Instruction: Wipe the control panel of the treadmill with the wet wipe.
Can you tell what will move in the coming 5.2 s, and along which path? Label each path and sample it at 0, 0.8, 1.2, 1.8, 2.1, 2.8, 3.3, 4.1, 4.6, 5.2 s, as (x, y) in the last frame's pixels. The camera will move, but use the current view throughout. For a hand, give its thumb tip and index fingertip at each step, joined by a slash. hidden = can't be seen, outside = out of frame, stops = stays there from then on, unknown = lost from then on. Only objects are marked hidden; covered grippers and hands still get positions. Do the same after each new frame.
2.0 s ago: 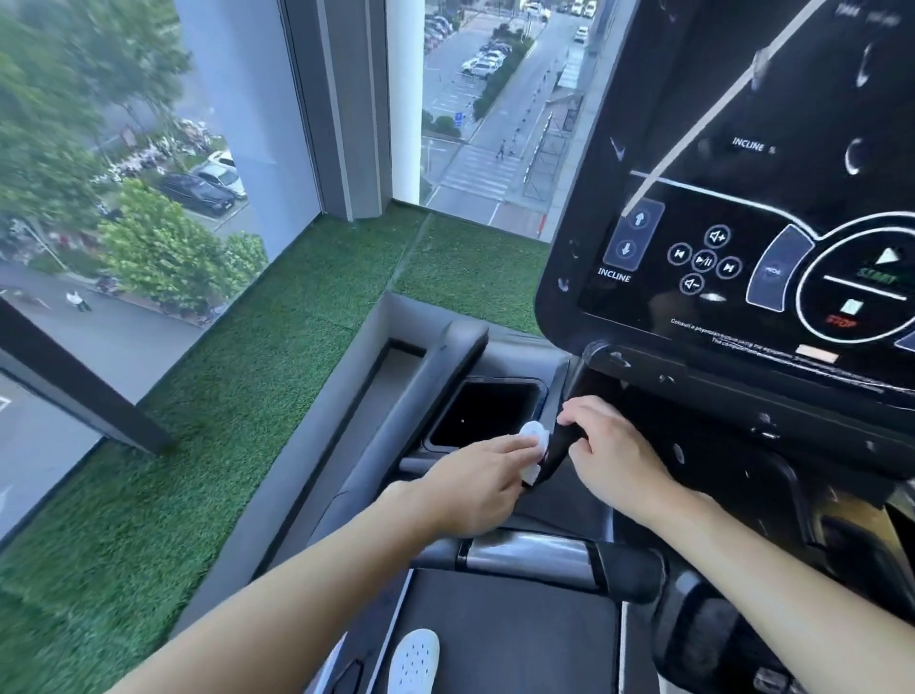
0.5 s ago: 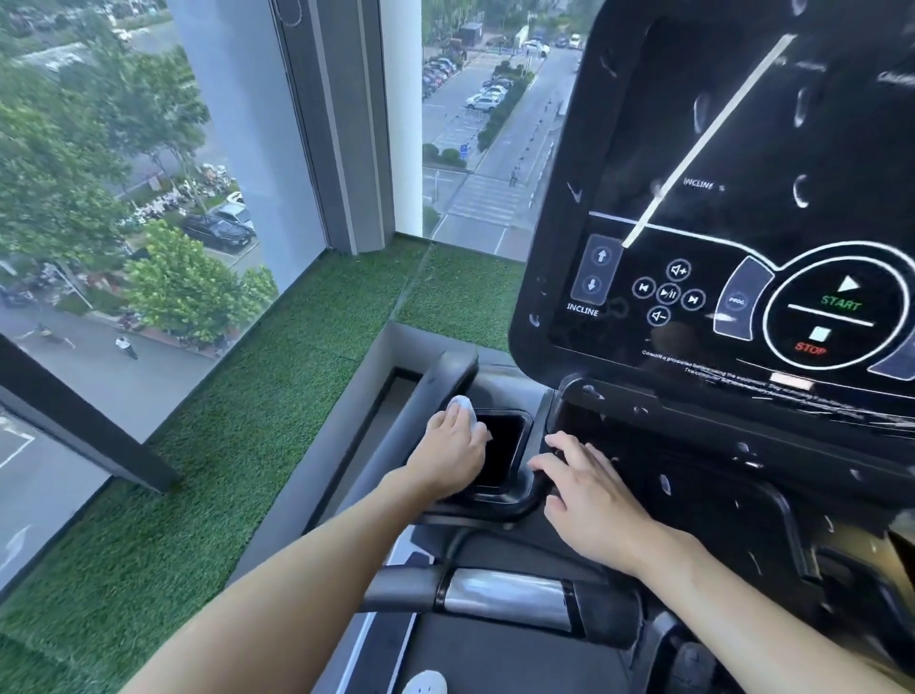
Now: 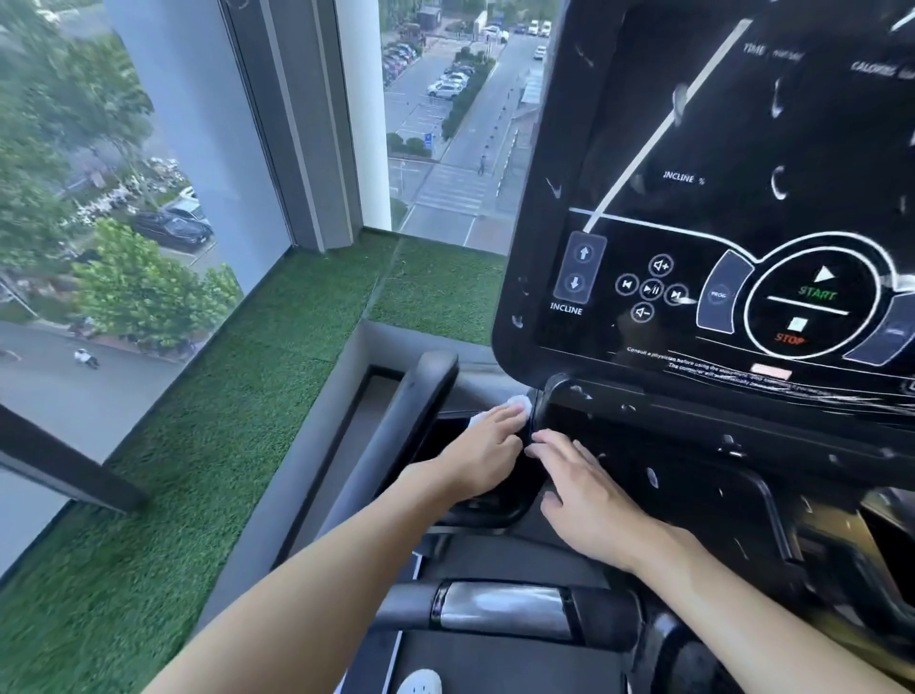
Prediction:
white wet wipe: (512, 409) (402, 495) (401, 474) (446, 394) (471, 368) (502, 414) (508, 486) (569, 463) (550, 465) (568, 471)
left hand: (508, 439)/(525, 425) (412, 515)/(396, 530) (436, 501)/(416, 504) (466, 405)/(464, 423) (493, 381)/(495, 394) (489, 435)/(518, 433) (486, 467)/(517, 469) (542, 483)/(531, 425) stops
right hand: (551, 485)/(522, 443) (540, 490)/(511, 451) (540, 489)/(511, 450) (548, 485)/(520, 444) (566, 483)/(524, 442) (564, 485)/(527, 454) (595, 466)/(565, 450) (600, 480)/(582, 489) (572, 488)/(547, 468) (584, 505)/(561, 470)

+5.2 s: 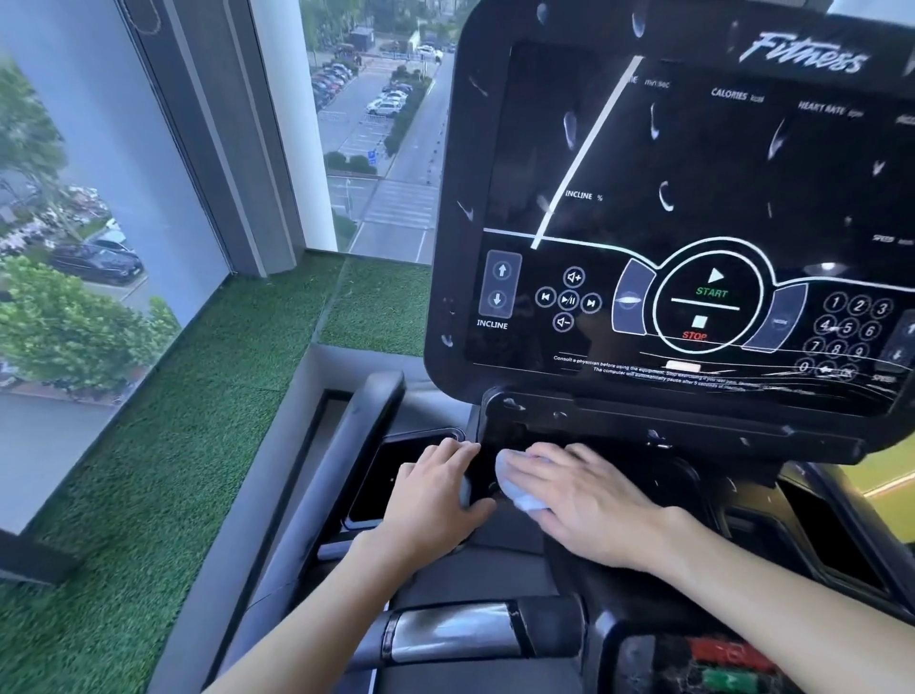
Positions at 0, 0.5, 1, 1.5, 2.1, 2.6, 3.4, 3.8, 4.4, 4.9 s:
white wet wipe: (513, 481) (540, 490) (541, 489) (574, 479) (561, 466) (523, 453) (568, 463) (493, 455) (631, 494) (615, 478)
left hand: (495, 494)/(480, 437) (507, 482)/(479, 438) (506, 486)/(479, 446) (504, 487)/(478, 448) (501, 493)/(477, 456) (492, 496)/(464, 429) (490, 498)/(470, 434) (501, 504)/(475, 449) (545, 498)/(549, 472) (576, 505)/(568, 449)
right hand: (530, 513)/(507, 481) (558, 510)/(531, 467) (559, 508)/(537, 466) (554, 504)/(552, 476) (574, 504)/(572, 498) (543, 481)/(505, 438) (565, 493)/(556, 453) (501, 493)/(482, 487) (654, 495)/(632, 514) (625, 501)/(599, 504)

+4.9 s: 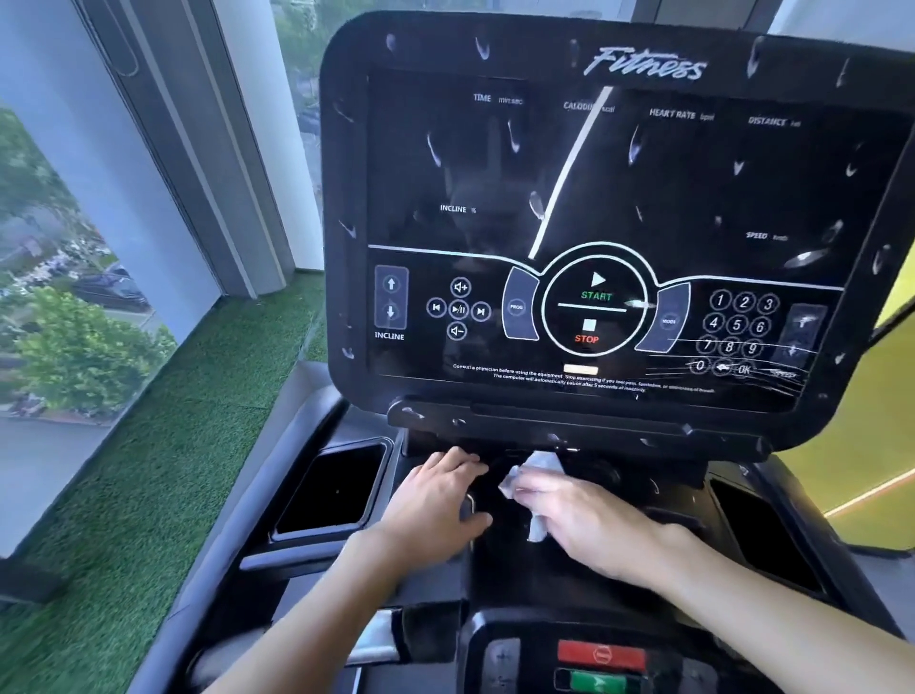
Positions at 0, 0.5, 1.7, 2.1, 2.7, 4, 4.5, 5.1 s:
white wet wipe: (533, 484) (523, 501) (536, 473) (534, 498) (554, 504) (591, 520) (592, 520) (599, 527)
left hand: (491, 511)/(489, 456) (502, 513)/(488, 457) (489, 508)/(486, 463) (489, 513)/(484, 467) (488, 506)/(487, 461) (487, 511)/(484, 470) stops
right hand: (542, 506)/(518, 510) (531, 490)/(522, 499) (555, 519)/(509, 482) (540, 536)/(508, 514) (551, 528)/(523, 498) (607, 522)/(595, 537) (606, 518)/(602, 546) (628, 528)/(617, 543)

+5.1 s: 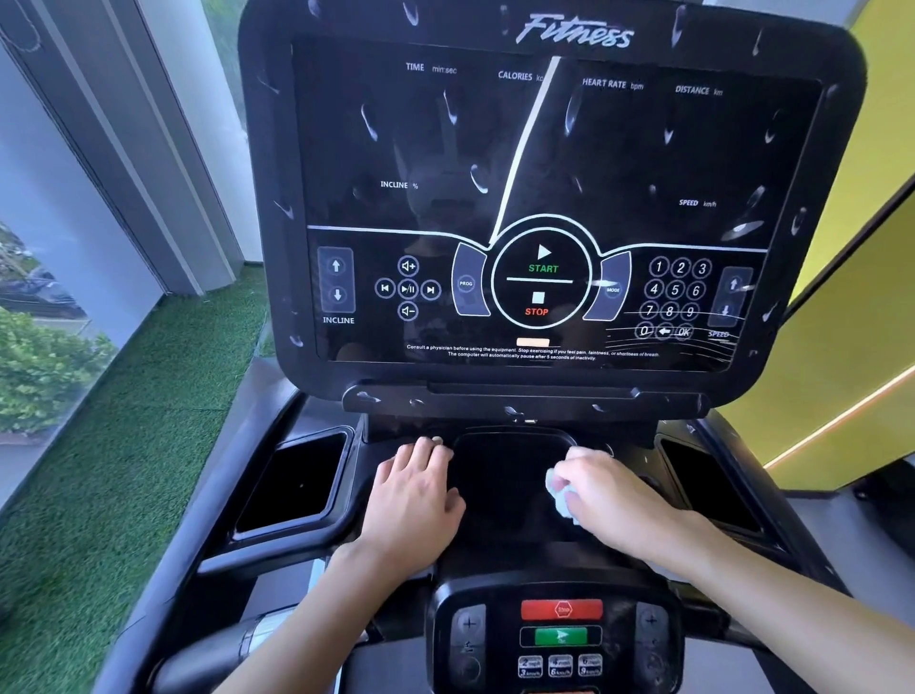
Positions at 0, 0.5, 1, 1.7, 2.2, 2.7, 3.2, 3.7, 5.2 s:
white wet wipe: (559, 494) (541, 439) (460, 465) (555, 532) (531, 438) (501, 458) (477, 478) (471, 495) (645, 509)
left hand: (449, 492)/(447, 455) (444, 486)/(447, 454) (430, 485)/(442, 438) (427, 487)/(440, 443) (428, 487)/(441, 443) (427, 488)/(441, 446) (427, 489)/(441, 443) (429, 490)/(442, 442) (622, 492)/(634, 468)
right hand: (586, 492)/(576, 507) (519, 489)/(530, 435) (480, 493)/(453, 489) (554, 523)/(570, 545) (509, 482)/(515, 444) (497, 486)/(481, 450) (475, 495)/(456, 472) (487, 501)/(470, 496) (652, 501)/(634, 492)

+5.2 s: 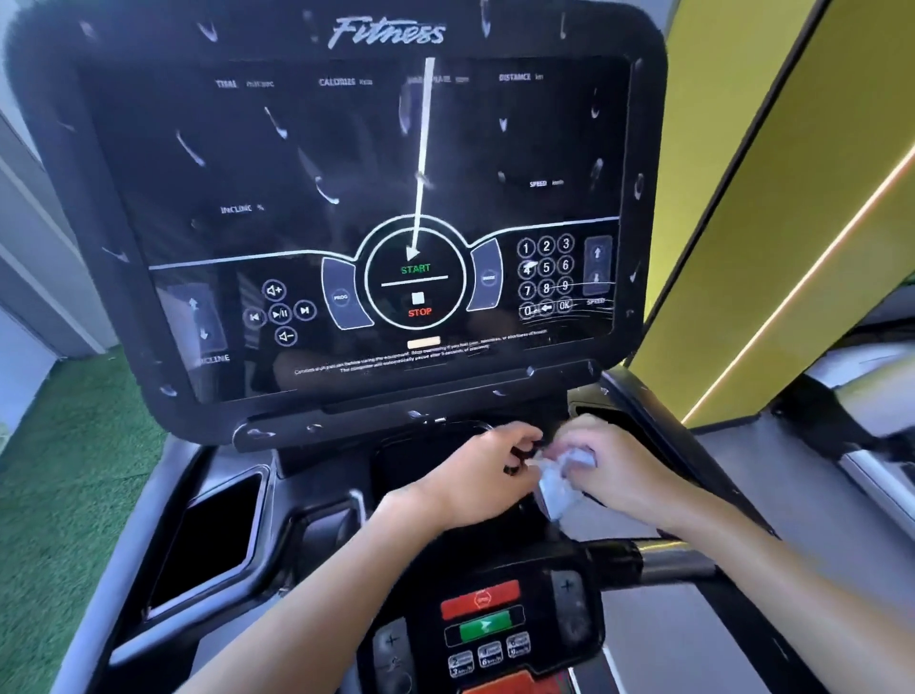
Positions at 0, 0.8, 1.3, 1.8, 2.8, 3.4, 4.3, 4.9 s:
white wet wipe: (559, 479) (523, 448) (523, 447) (542, 436) (523, 434) (556, 453) (572, 432) (501, 442)
left hand: (534, 468)/(544, 443) (474, 481)/(510, 441) (472, 476)/(509, 444) (476, 472)/(511, 446) (478, 478)/(511, 450) (477, 479)/(510, 450) (479, 478)/(512, 449) (479, 480)/(494, 439)
right hand: (566, 470)/(547, 466) (545, 459)/(527, 448) (557, 482)/(518, 451) (559, 476)/(522, 438) (551, 477)/(528, 447) (588, 506)/(558, 454) (582, 476)/(569, 437) (522, 473)/(486, 443)

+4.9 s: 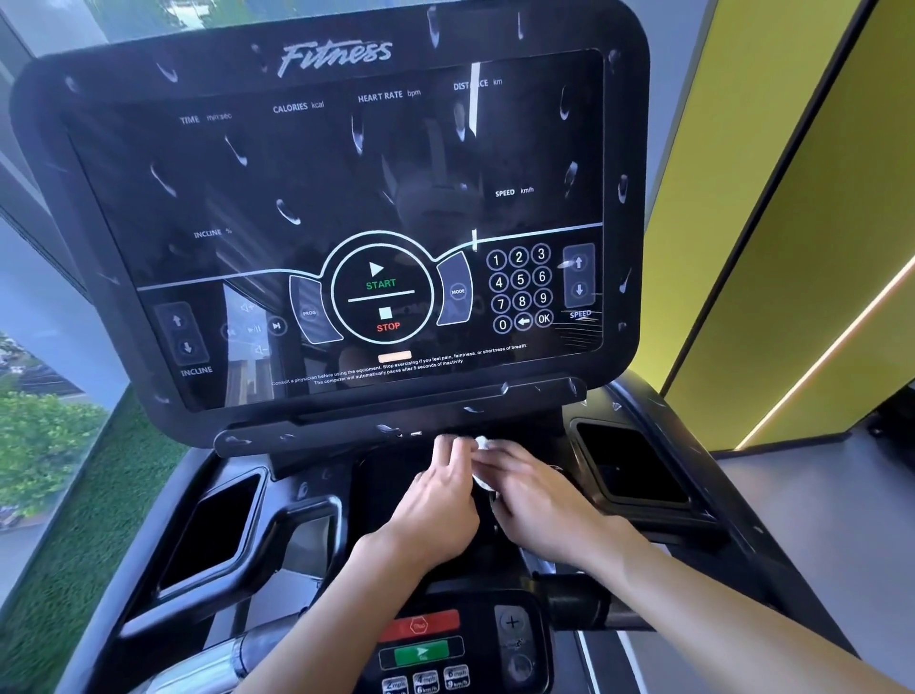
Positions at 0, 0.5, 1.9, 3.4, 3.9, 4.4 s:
white wet wipe: (482, 458) (555, 445) (529, 446) (610, 412) (616, 410) (613, 404)
left hand: (452, 497)/(474, 455) (456, 491)/(489, 446) (491, 488)/(498, 450) (589, 448)/(578, 397) (580, 459)/(567, 411) (603, 446)/(573, 405)
right hand: (501, 492)/(468, 459) (566, 492)/(550, 463) (558, 475)/(522, 455) (628, 425)/(613, 418) (641, 419)/(616, 423) (629, 443)/(614, 389)

